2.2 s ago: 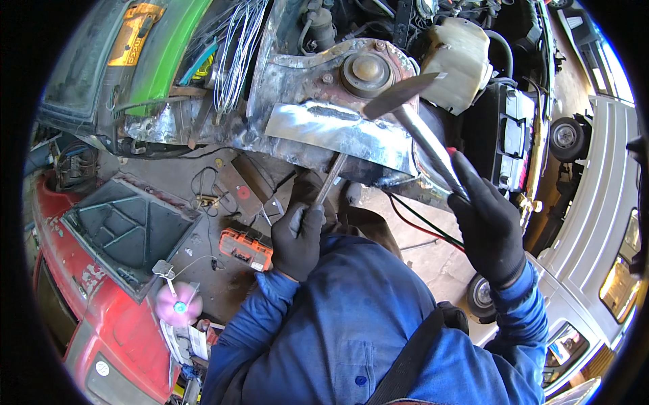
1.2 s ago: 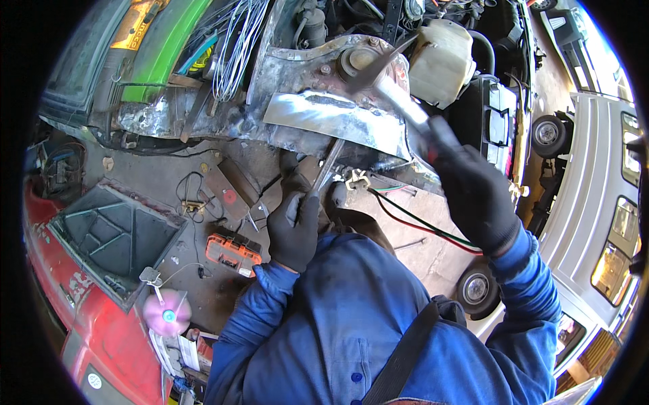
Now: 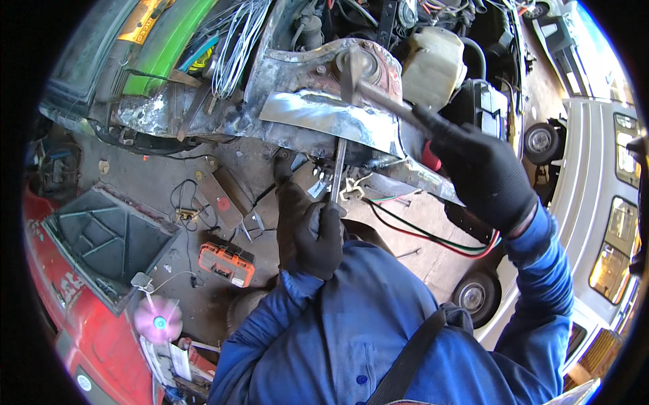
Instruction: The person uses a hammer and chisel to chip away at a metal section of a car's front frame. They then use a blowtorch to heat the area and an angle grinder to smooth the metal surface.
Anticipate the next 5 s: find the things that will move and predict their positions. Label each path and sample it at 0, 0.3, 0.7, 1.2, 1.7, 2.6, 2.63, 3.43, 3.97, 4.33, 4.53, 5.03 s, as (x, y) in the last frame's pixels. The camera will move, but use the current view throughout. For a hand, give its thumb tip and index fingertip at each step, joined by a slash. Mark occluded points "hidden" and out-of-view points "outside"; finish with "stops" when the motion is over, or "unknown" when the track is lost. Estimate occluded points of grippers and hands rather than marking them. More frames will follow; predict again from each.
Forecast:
hammer with steel pipe handle: (387, 103) (395, 98) (414, 105) (420, 105) (411, 98) (417, 148) (424, 151) (455, 206) (463, 167) (435, 133) (433, 109) outside
flat steel chisel bar: (338, 174) (337, 173) (318, 166) (306, 157) (302, 158) (326, 202) (325, 219) (236, 238) (215, 202) (199, 158) (191, 136) (195, 122)
left hand: (332, 206)/(341, 215) (329, 204)/(337, 218) (297, 195)/(306, 209) (286, 186)/(288, 201) (288, 186)/(290, 200) (293, 225)/(297, 239) (288, 244)/(293, 257) (237, 239)/(246, 231) (236, 216)/(242, 204) (227, 190)/(232, 181) (218, 166)/(225, 162) (215, 151)/(220, 157)
right hand: (436, 159)/(415, 114) (449, 155)/(429, 111) (441, 165)/(439, 121) (439, 173)/(439, 126) (442, 174)/(440, 126) (432, 196)/(440, 159) (436, 201)/(445, 166) (452, 249)/(468, 220) (461, 211)/(467, 177) (440, 187)/(450, 149) (445, 170)/(453, 130) outside

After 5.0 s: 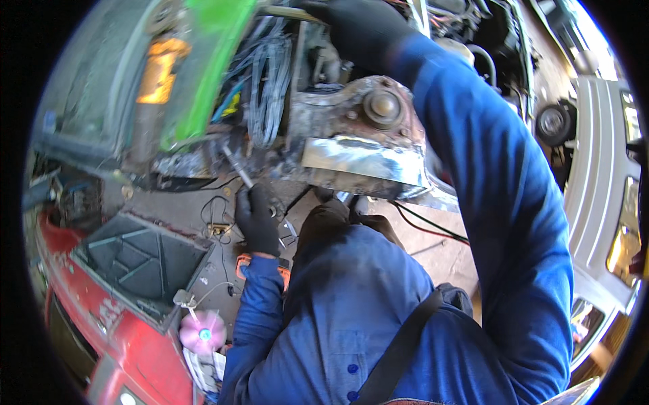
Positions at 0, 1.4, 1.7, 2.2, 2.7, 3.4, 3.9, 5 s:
hammer with steel pipe handle: (292, 13) (253, 85) (253, 85) (253, 85) (269, 45) (286, 44) stops
flat steel chisel bar: (240, 170) (244, 148) (246, 145) (229, 137) (229, 137) (229, 137) hidden hidden
brass gas torch: (524, 159) (524, 159) (524, 159) (524, 159) (524, 159) (524, 159) (519, 152) (497, 235)
orange lighter: hidden hidden hidden hidden hidden hidden (227, 157) (350, 227)
left hand: (256, 186)/(261, 190) (223, 156)/(217, 150) (249, 167)/(242, 161) (263, 152)/(253, 144) (258, 148)/(245, 139) (240, 148)/(232, 141) (227, 161)/(219, 155) (349, 224)/(357, 204)
right hand: (335, 34)/(315, 15) (442, 196)/(457, 162) (444, 189)/(458, 159) (335, 160)/(332, 107) (303, 57)/(286, 37) (524, 162)/(540, 145) (508, 187)/(531, 175) (471, 313)/(484, 294)

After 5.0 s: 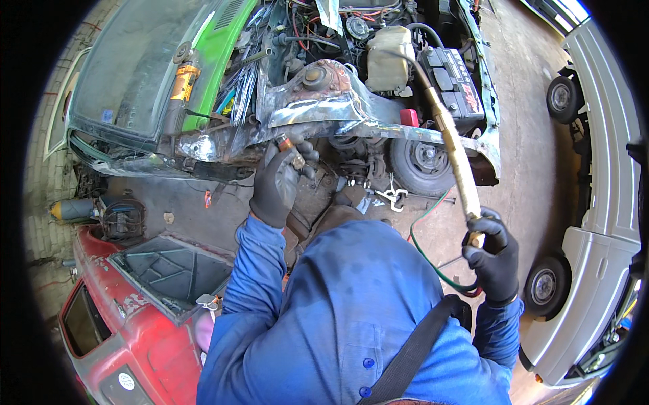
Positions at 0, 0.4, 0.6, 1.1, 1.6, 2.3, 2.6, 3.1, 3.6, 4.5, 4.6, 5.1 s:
brass gas torch: (453, 147) (424, 194) (415, 202) (400, 213) (410, 180) (414, 152) (426, 151) (428, 149) (428, 150) (430, 153) stops
orange lighter: (292, 154) (305, 144) (303, 143) (299, 153) (399, 189) (401, 178) (436, 239) stops
left hand: (286, 147)/(297, 138) (281, 129)/(316, 126) (280, 126)/(313, 125) (289, 136)/(302, 146) (420, 196)/(418, 196) (426, 189)/(416, 178) (446, 252)/(454, 213) (438, 252)/(455, 212) (437, 254)/(457, 214) stops
right hand: (461, 254)/(470, 226) (437, 296)/(445, 265) (435, 300)/(440, 269) (430, 300)/(429, 271) (425, 275)/(430, 233) (460, 221)/(449, 213) (467, 218)/(457, 212) stops

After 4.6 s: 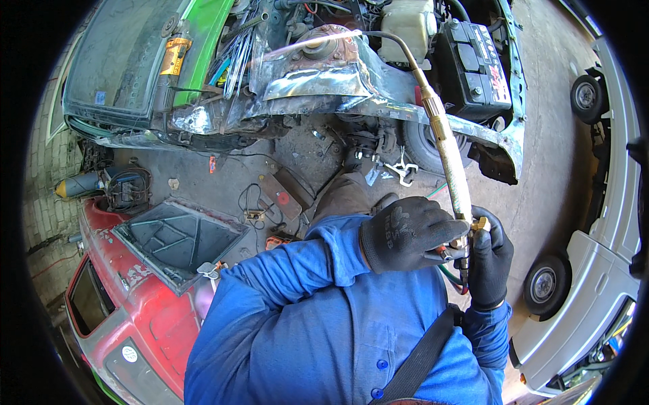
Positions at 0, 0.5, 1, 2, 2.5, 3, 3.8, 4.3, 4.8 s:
brass gas torch: (446, 144) (444, 146) (440, 151) (436, 146) (439, 142) (442, 154) (440, 156) (434, 154) (420, 144)
orange lighter: (442, 250) (441, 248) (425, 221) (404, 162) hidden hidden hidden (391, 157) (380, 147)
left hand: (446, 256)/(469, 224) (443, 257)/(469, 223) (445, 242)/(449, 211) (433, 167)/(428, 149) (435, 239)/(455, 209) (443, 250)/(470, 234) (443, 257)/(468, 240) (422, 157)/(420, 150) (410, 144)/(411, 137)
right hand: (481, 229)/(470, 212) (479, 229)/(469, 213) (474, 232)/(468, 216) (482, 226)/(474, 224) (482, 221)/(477, 217) (484, 232)/(478, 225) (483, 237)/(477, 228) (471, 235)/(470, 226) (462, 225)/(462, 221)

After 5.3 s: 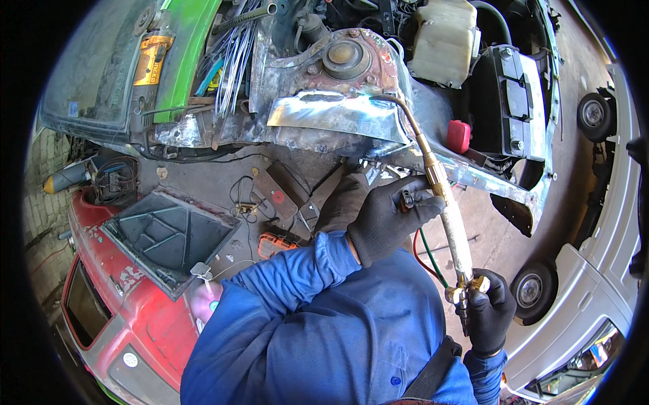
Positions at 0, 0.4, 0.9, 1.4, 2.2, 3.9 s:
brass gas torch: (446, 200) (445, 201) (445, 202) (457, 205) (467, 194) (443, 206)
orange lighter: (407, 199) (406, 199) (405, 199) (414, 219) hidden (403, 196)
left hand: (439, 203)/(439, 192) (439, 206)/(437, 191) (438, 203)/(437, 193) (447, 235)/(448, 209) (455, 301)/(484, 287) (438, 203)/(431, 184)
right hand: (473, 289)/(473, 276) (471, 290)/(473, 277) (472, 290)/(472, 278) (489, 292)/(478, 278) (500, 290)/(490, 272) (469, 297)/(471, 282)

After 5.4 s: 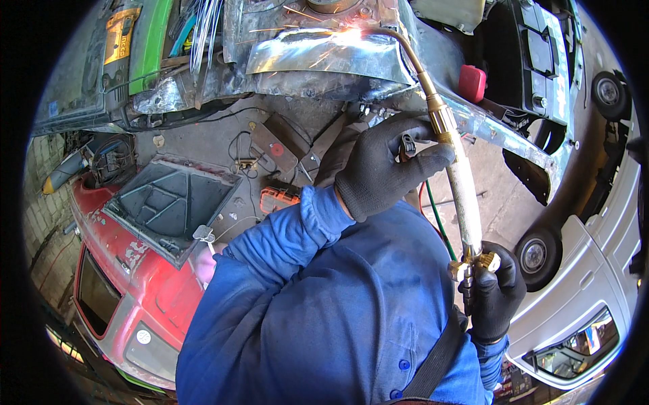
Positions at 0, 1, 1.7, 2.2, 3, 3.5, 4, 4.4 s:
brass gas torch: (456, 167) (503, 156) (588, 179) (597, 183) (587, 181) (579, 161) (589, 164) (592, 192)
orange lighter: (406, 147) (421, 169) (440, 181) (442, 186) (438, 183) (485, 222) hidden hidden
left hand: (448, 158)/(444, 139) (459, 190)/(463, 155) (463, 204)/(476, 173) (458, 212)/(470, 184) (456, 207)/(467, 182) (473, 237)/(513, 208) (519, 264)/(543, 234) (542, 257)/(555, 241)
right hand: (479, 267)/(480, 250) (514, 282)/(503, 252) (561, 286)/(541, 262) (555, 299)/(540, 275) (556, 295)/(531, 273) (561, 282)/(536, 246) (570, 273)/(565, 233) (570, 262)/(572, 238)

